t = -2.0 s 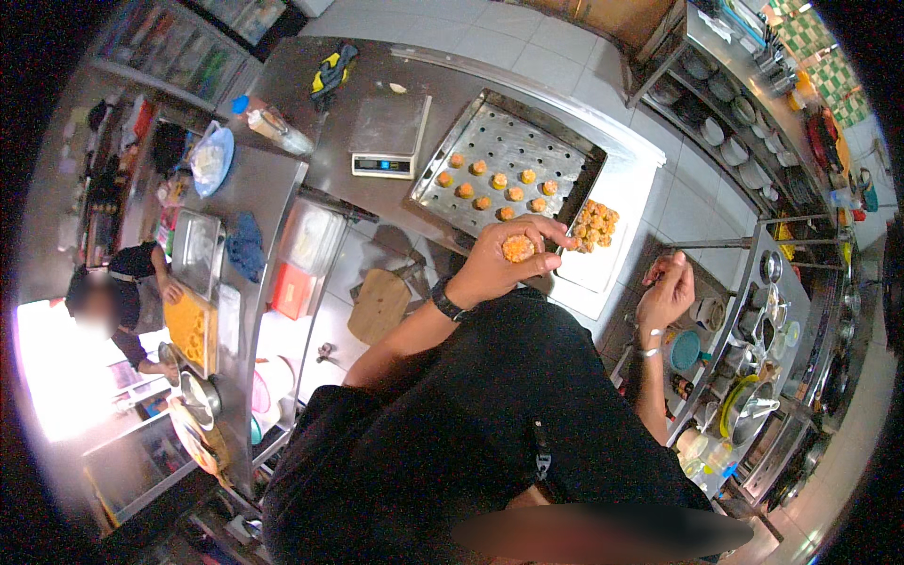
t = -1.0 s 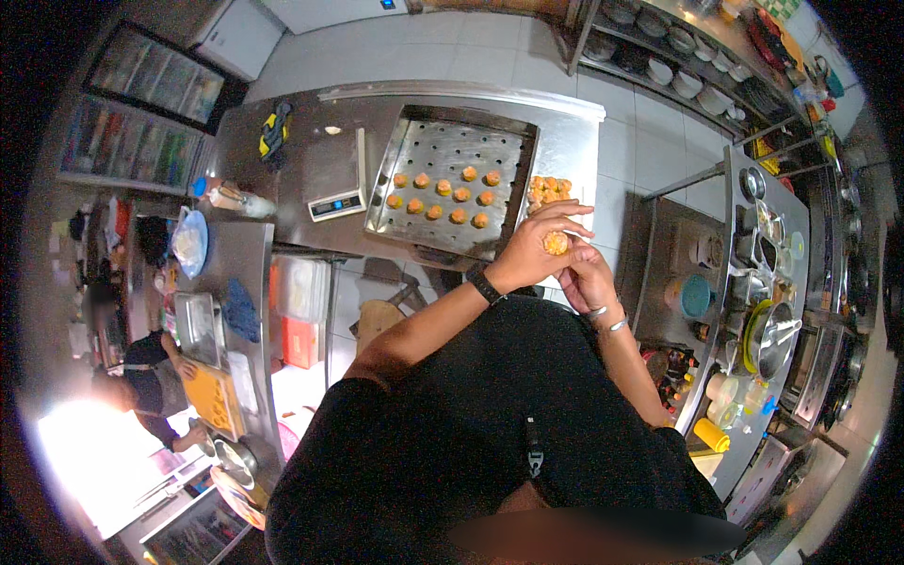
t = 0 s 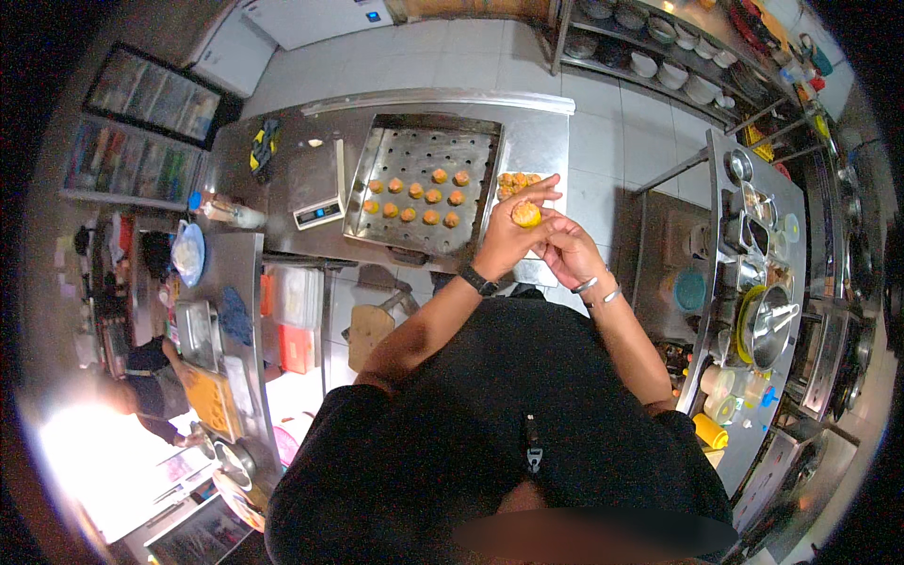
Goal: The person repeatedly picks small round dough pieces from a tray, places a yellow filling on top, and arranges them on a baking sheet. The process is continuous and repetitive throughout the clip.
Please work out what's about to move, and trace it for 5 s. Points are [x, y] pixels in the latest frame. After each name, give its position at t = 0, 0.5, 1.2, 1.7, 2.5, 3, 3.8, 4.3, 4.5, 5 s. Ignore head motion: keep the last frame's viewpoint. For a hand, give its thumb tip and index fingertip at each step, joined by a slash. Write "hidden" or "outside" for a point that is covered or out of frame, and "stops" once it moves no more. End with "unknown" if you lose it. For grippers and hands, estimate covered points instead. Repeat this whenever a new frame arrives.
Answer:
small yellow-wrapped dumpling: [525, 215] [529, 224] [524, 224] [525, 231] [528, 230] [533, 235] [527, 224] [488, 209] [446, 194] [436, 171]
left hand: [558, 219]/[555, 211] [560, 231]/[558, 222] [558, 230]/[553, 225] [559, 234]/[558, 226] [527, 202]/[559, 198] [548, 213]/[565, 204] [536, 254]/[538, 201] [486, 215]/[495, 204] [451, 205]/[457, 191] [377, 239]/[384, 233]
right hand: [545, 228]/[534, 212] [540, 237]/[533, 221] [542, 240]/[532, 218] [545, 239]/[534, 220] [531, 241]/[537, 223] [542, 239]/[554, 221] [530, 235]/[520, 197] [482, 215]/[474, 197] [452, 199]/[441, 184] [439, 173]/[433, 168]

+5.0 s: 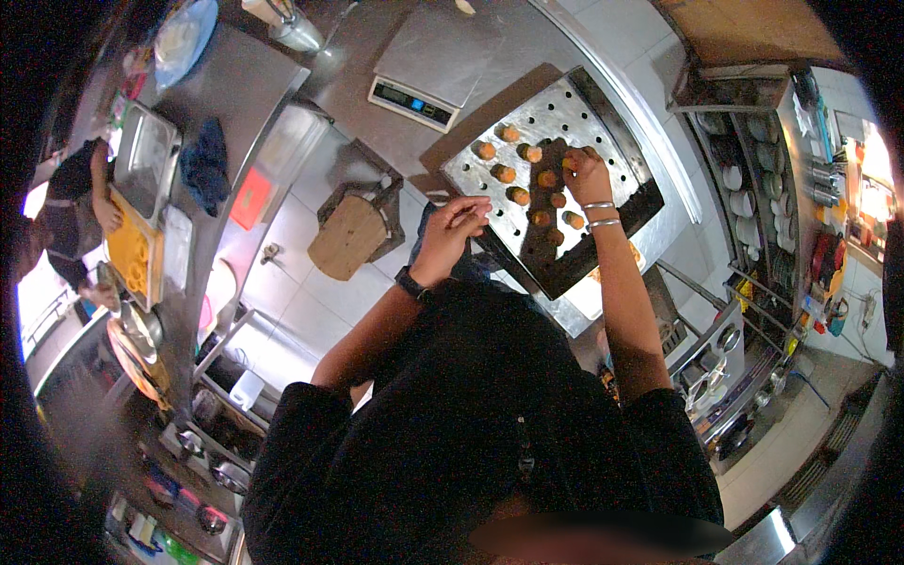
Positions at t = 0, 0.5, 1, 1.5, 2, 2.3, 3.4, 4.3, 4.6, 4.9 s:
small yellow-wrapped dumpling: hidden hidden [616, 275] [612, 269] [614, 281] [613, 331] [630, 351] [632, 308] [633, 311] [630, 323]
left hand: [483, 211]/[489, 201] [489, 224]/[494, 214] [559, 276]/[560, 270] [566, 308]/[566, 299] [573, 309]/[586, 280] [604, 347]/[632, 320] [626, 355]/[628, 350] [648, 324]/[640, 318] [655, 336]/[645, 326] [644, 356]/[653, 340]
right hand: [569, 166]/[568, 155] [570, 175]/[564, 152] [614, 287]/[627, 282] [604, 272]/[616, 268] [609, 283]/[626, 280] [616, 347]/[638, 335] [614, 386]/[651, 371] [634, 319]/[646, 313] [627, 324]/[635, 307] [623, 330]/[634, 308]

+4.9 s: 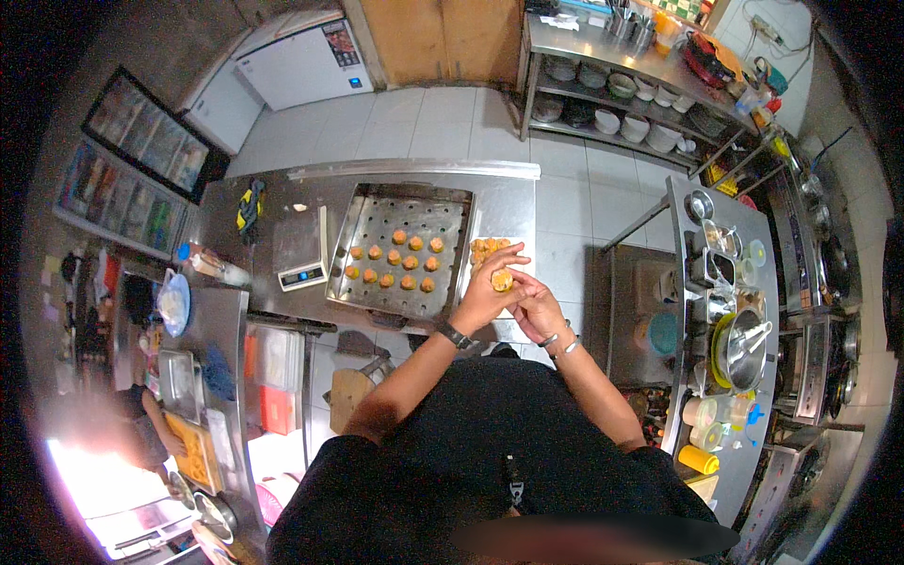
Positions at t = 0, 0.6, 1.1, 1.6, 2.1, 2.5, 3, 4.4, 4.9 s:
small yellow-wrapped dumpling: [501, 280] [502, 284] [498, 282] [503, 285] [496, 285] [485, 285] [485, 282] [483, 279] [491, 284]
left hand: [530, 286]/[524, 269] [528, 285]/[526, 283] [523, 285]/[523, 275] [529, 286]/[528, 273] [525, 286]/[521, 288] [515, 282]/[516, 282] [506, 270]/[514, 268] [512, 283]/[507, 271] [499, 310]/[505, 265]
right hand: [510, 291]/[502, 269] [512, 295]/[503, 274] [509, 292]/[498, 274] [513, 292]/[505, 273] [509, 293]/[500, 281] [508, 295]/[499, 279] [502, 296]/[494, 280] [517, 291]/[531, 261] [501, 299]/[493, 260]

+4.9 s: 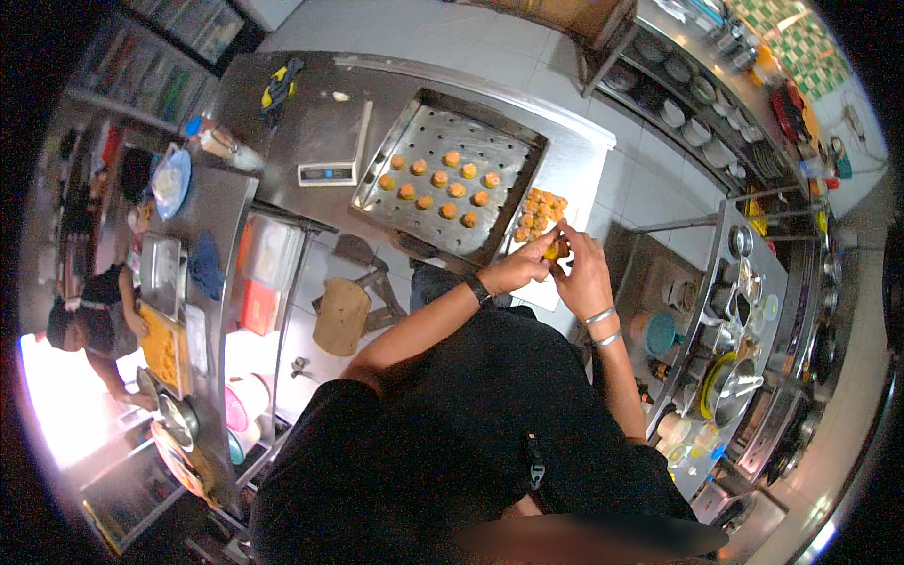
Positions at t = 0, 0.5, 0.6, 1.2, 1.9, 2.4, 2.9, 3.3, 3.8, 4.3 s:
small yellow-wrapped dumpling: [555, 250] [475, 187] [453, 166] [432, 152] stops
small yellow-wrapped dumpling: hidden hidden hidden hidden hidden [537, 237] [538, 234] [549, 245] [555, 252] [569, 260]
left hand: [550, 276]/[566, 229] [475, 195]/[473, 176] [450, 185]/[445, 169] [387, 214]/[394, 206] [435, 225]/[439, 218] [501, 265]/[503, 258] [513, 265]/[514, 258] [529, 275]/[528, 241] [580, 272]/[582, 259] [585, 272]/[577, 263]
right hand: [556, 266]/[563, 225] [484, 198]/[475, 180] [465, 174]/[457, 162] [443, 158]/[438, 153] [532, 148]/[532, 131] [531, 245]/[540, 230] [531, 245]/[535, 231] [546, 251]/[548, 240] [581, 286]/[603, 248] [559, 301]/[588, 256]

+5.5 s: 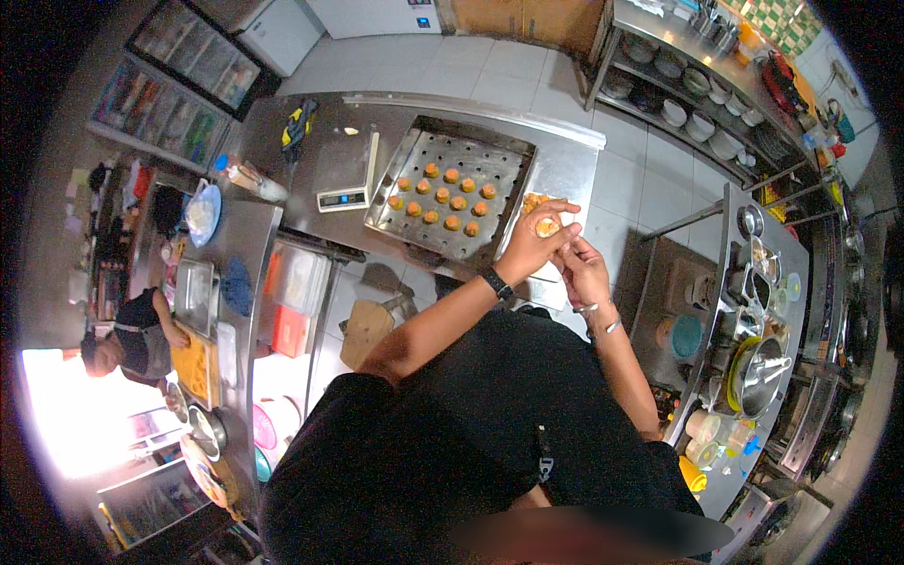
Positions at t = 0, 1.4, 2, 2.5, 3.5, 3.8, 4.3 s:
small yellow-wrapped dumpling: [547, 227] [542, 248] [540, 250] [532, 244] [523, 231] [524, 239] [510, 215]
left hand: [574, 228]/[568, 233] [573, 257]/[569, 255] [571, 262]/[570, 254] [558, 246]/[571, 244] [553, 231]/[546, 242] [555, 240]/[541, 247] [480, 201]/[531, 195]
right hand: [562, 244]/[558, 229] [551, 265]/[548, 241] [552, 263]/[547, 239] [543, 270]/[543, 255] [570, 256]/[581, 249] [567, 250]/[577, 236] [517, 237]/[527, 187]

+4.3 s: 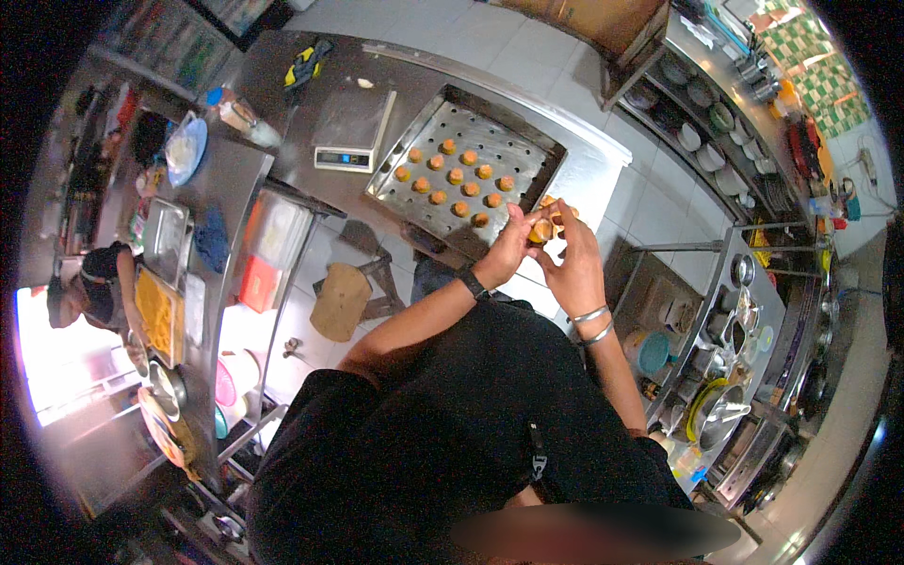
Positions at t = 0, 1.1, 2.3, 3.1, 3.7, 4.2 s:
small yellow-wrapped dumpling: [541, 230] [433, 138] stops
small yellow-wrapped dumpling: hidden hidden hidden [534, 239] [561, 278] [567, 279]
left hand: [510, 204]/[559, 207] [416, 194]/[426, 196] [462, 216]/[469, 216] [495, 267]/[497, 264] [561, 302]/[581, 251] [586, 296]/[579, 288]
right hand: [540, 251]/[564, 204] [445, 147]/[439, 137] [559, 176]/[561, 162] [523, 243]/[538, 238] [561, 290]/[584, 270] [568, 321]/[592, 287]

